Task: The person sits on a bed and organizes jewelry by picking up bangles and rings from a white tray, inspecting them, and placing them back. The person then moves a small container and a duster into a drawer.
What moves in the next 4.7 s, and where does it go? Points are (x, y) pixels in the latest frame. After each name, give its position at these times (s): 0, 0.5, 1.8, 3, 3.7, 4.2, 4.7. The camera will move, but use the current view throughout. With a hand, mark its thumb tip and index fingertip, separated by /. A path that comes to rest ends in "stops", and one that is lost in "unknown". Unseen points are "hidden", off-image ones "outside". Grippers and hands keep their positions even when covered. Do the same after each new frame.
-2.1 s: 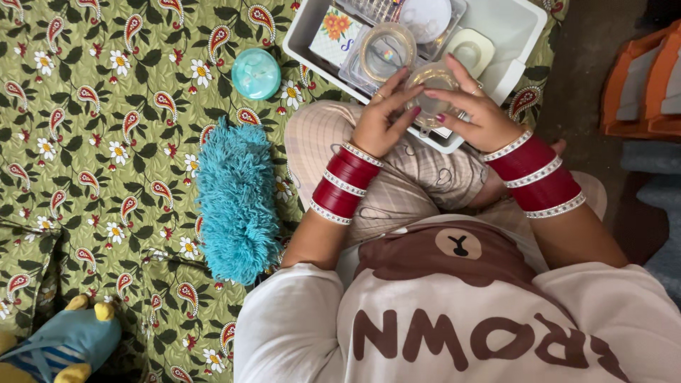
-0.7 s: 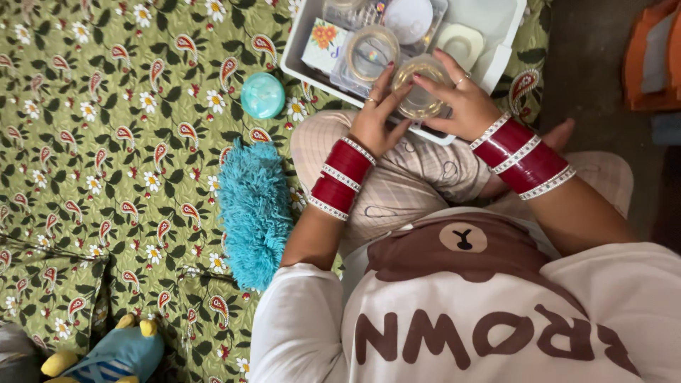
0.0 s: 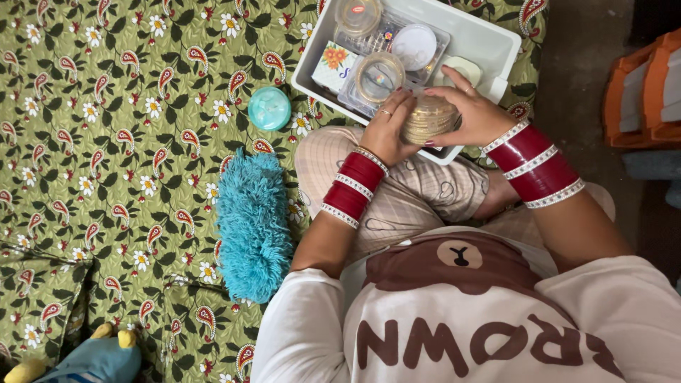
clear round jar of stacked gold bangles: (430, 119) (431, 124) (437, 119) (431, 116) (426, 111) (464, 60) (453, 64)
left hand: (421, 143)/(413, 99) (432, 149)/(419, 101) (433, 150)/(425, 91) (430, 140)/(420, 95) (427, 131)/(416, 91) (441, 136)/(402, 77) (421, 108)/(377, 67)
right hand: (433, 146)/(427, 94) (431, 153)/(434, 97) (443, 147)/(440, 94) (436, 141)/(445, 105) (434, 133)/(439, 97) (455, 92)/(487, 29) (450, 90)/(466, 35)

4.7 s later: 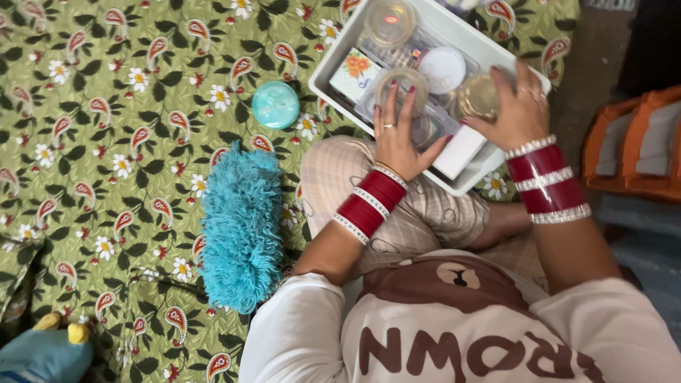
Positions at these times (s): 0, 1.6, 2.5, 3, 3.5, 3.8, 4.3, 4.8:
purple and white patterned cloth: hidden (585, 8) (532, 91) (529, 82) (454, 18) (526, 68) (518, 56) (467, 50)
left hand: (446, 139)/(411, 91) (489, 141)/(480, 95) (484, 154)/(471, 85) (488, 155)/(473, 85) (484, 157)/(470, 92) (488, 157)/(473, 92) (485, 158)/(475, 91) (464, 120)/(438, 66)
right hand: (471, 123)/(498, 72) (579, 3)/outside (501, 92)/(496, 84) (552, 60)/(536, 52) (473, 52)/(459, 44) (517, 92)/(536, 89) (529, 86)/(498, 64) (439, 85)/(433, 76)

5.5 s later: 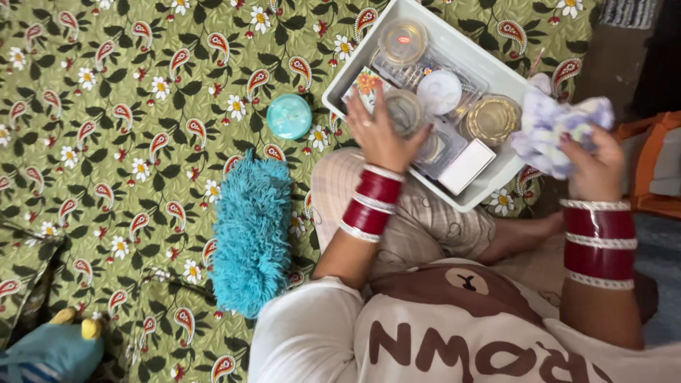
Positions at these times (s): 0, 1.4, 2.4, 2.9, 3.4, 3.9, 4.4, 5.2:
shallow round clear case with gold rim: (399, 112) (502, 117) stops
purple and white patterned cloth: (557, 128) (605, 233) (570, 214) (573, 215) (569, 213) (568, 214) (578, 215) (546, 191)
small white cardboard box: (466, 166) (466, 166) (448, 147) (444, 148) (479, 164) (470, 163) stops
clear rectangular case of thin bangles: (428, 140) (428, 140) (428, 140) (428, 140) (428, 140) (419, 124) (394, 110) (384, 108)
left hand: (424, 129)/(383, 86) (499, 143)/(471, 91) (446, 160)/(421, 144) (439, 163)/(415, 147) (480, 184)/(454, 161) (447, 160)/(430, 103) (426, 154)/(431, 112) (426, 144)/(447, 121)
right hand: (567, 140)/(572, 124) (654, 221)/(626, 210) (616, 203)/(593, 195) (617, 204)/(597, 194) (615, 203)/(589, 193) (608, 201)/(583, 189) (617, 206)/(597, 197) (582, 170)/(555, 163)

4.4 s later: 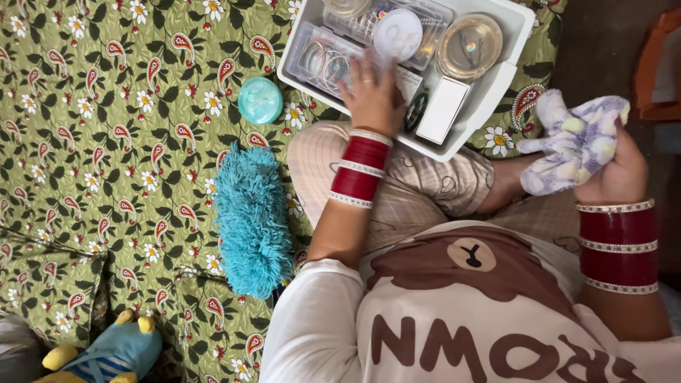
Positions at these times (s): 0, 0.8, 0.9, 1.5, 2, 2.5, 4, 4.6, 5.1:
purple and white patterned cloth: (572, 141) (527, 124) (533, 124) (468, 127) (451, 143) (547, 61) (404, 87) (463, 90) (374, 141)
left hand: (399, 109)/(392, 62) (398, 98)/(415, 67) (402, 97)/(416, 63) (422, 89)/(415, 59) (440, 120)/(436, 88) (317, 70)/(280, 79) (320, 72)/(292, 69) (310, 70)/(277, 71) (371, 139)/(369, 125)
right hand: (617, 122)/(592, 117) (562, 89)/(531, 88) (575, 90)/(546, 90) (471, 144)/(476, 136) (446, 167)/(445, 157) (603, 33)/(572, 20) (390, 104)/(399, 64) (459, 93)/(465, 69) (463, 149)/(451, 111)

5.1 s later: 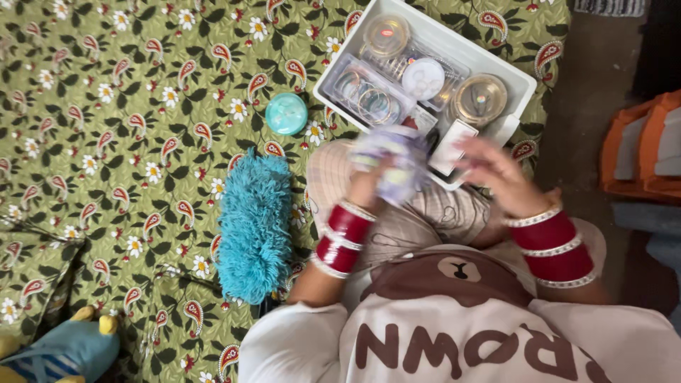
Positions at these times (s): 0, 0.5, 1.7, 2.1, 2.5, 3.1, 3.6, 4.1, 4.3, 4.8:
purple and white patterned cloth: (390, 162) (292, 154) stops
white plastic tray: (426, 90) (425, 95) (466, 87) stops
round white ring box: (424, 80) (424, 80) (482, 87) (493, 95) (474, 139) (474, 146) (474, 148) (470, 140) stops
round translucent lid: (424, 79) (424, 79) (482, 86) (493, 94) (474, 138) (474, 145) (475, 146) (573, 105) (563, 111) (491, 133)
left hand: (390, 158)/(388, 147) (369, 142)/(334, 122) (423, 96)/(396, 71) (456, 128)/(442, 80) (482, 169)/(461, 110) (477, 174)/(463, 121) (475, 173)/(464, 122) (475, 168)/(460, 116) stops
right hand: (472, 175)/(466, 142) (500, 109)/(496, 99) (480, 109)/(490, 62) (478, 119)/(508, 59) (460, 161)/(488, 101) (464, 169)/(486, 115) (466, 171)/(485, 118) (579, 121)/(567, 92) (597, 117)/(564, 98) (480, 156)/(528, 96)

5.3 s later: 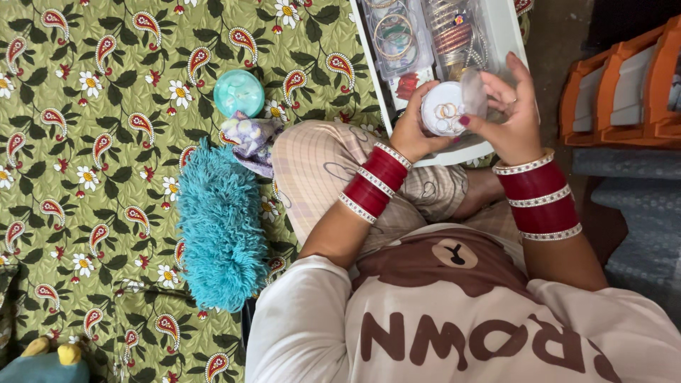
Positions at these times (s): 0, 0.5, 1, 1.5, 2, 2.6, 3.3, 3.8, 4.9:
round white ring box: (447, 109) (449, 106) (454, 114) (457, 120) stops
round translucent lid: (473, 96) (499, 94) hidden hidden hidden hidden hidden hidden hidden
gold ring: (447, 111) (447, 111) (447, 111) (457, 122) (503, 114) (516, 146) (516, 122) (527, 129) (533, 142)
left hand: (452, 140)/(436, 83) (449, 143)/(439, 79) (453, 150)/(449, 84) (455, 157)/(456, 90) stops
right hand: (465, 118)/(513, 59) (497, 95)/(514, 66) (458, 126)/(464, 106) (456, 126)/(463, 119) (508, 124)/(507, 117) (518, 151)/(517, 142) (536, 127)/(523, 127) (547, 130)/(532, 117) (552, 144)/(533, 147)

